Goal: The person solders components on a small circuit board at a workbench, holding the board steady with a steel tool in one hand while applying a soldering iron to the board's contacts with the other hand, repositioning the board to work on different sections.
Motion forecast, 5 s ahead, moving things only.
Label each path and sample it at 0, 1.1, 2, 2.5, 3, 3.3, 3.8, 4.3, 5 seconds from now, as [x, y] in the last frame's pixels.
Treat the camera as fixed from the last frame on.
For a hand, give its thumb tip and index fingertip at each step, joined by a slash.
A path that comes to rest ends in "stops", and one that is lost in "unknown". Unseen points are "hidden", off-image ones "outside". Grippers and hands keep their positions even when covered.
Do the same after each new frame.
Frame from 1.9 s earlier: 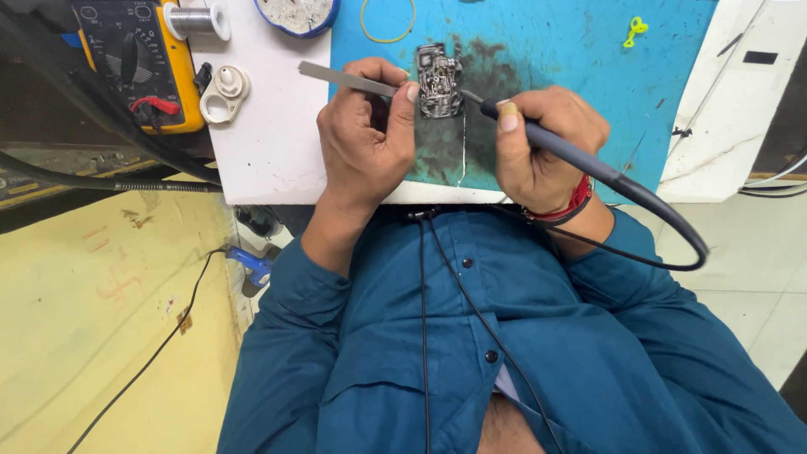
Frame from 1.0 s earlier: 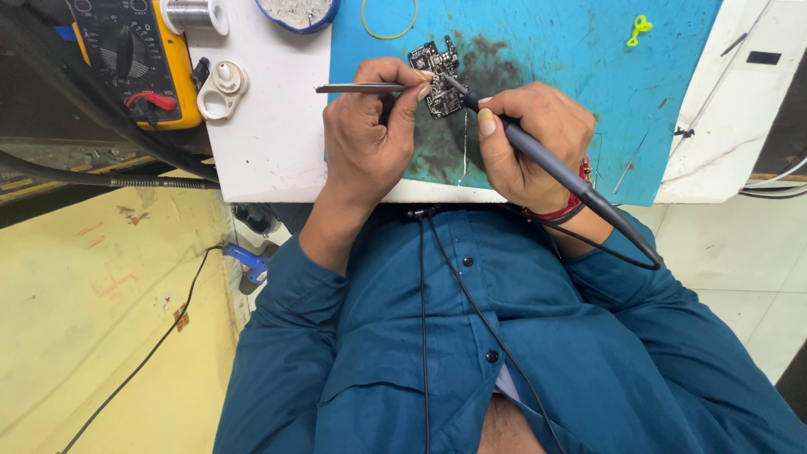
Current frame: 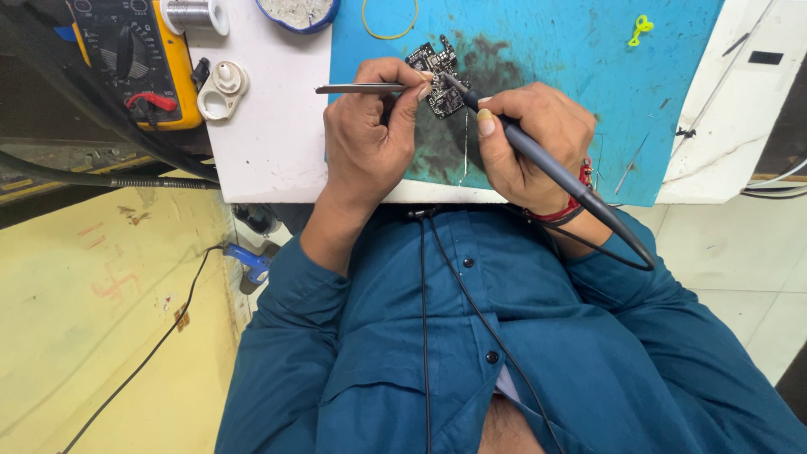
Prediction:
small black circuit board: [439, 77] [443, 80] [457, 78] [450, 77] [448, 79] stops
gray soldering iron: [535, 153] [537, 156] [556, 159] [545, 158] [542, 159] stops
right hand: [483, 107]/[490, 107] [489, 114]/[494, 114] [504, 113]/[510, 113] [495, 114]/[501, 111] [493, 115]/[499, 113] [493, 112]/[499, 113] [489, 114]/[494, 114] [489, 118]/[492, 115] [484, 119]/[490, 116]

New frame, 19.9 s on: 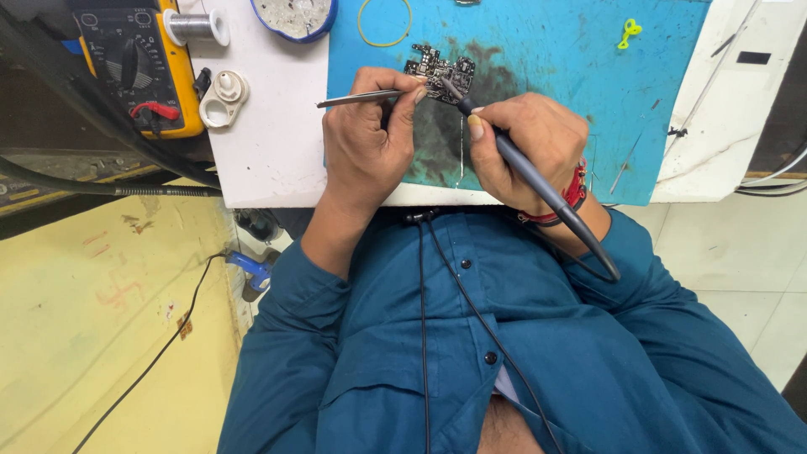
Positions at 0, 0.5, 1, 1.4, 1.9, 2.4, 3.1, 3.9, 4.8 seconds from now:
steel tweezers: [368, 97] [368, 98] [367, 97] [367, 97] [367, 97] [366, 99] [353, 83] [349, 81] [359, 85]
gray soldering iron: [520, 161] [521, 162] [522, 162] [523, 159] [524, 165] [524, 163] [500, 146] [536, 152] [521, 159]
left hand: [417, 88]/[410, 85] [418, 86]/[412, 84] [419, 86]/[412, 84] [418, 86]/[412, 84] [419, 86]/[409, 84] [417, 86]/[410, 83] [408, 76]/[401, 71] stops
right hand: [476, 117]/[485, 120] [475, 116]/[484, 118] [478, 115]/[486, 121] [481, 114]/[489, 119] [480, 117]/[488, 122] [481, 115]/[489, 121] [463, 116]/[471, 100] [481, 117]/[494, 98] [461, 119]/[469, 109]

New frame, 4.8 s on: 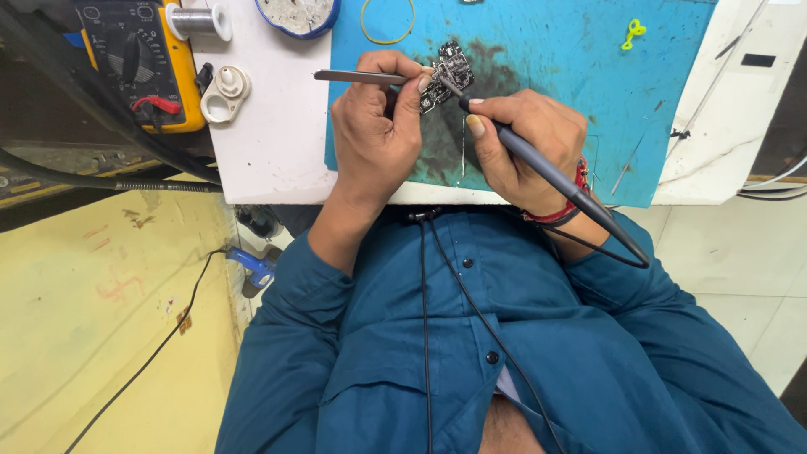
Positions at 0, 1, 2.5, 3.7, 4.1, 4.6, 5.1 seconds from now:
gray soldering iron: [531, 155] [528, 152] [530, 151] [533, 150] [548, 148] [534, 147] [534, 148]

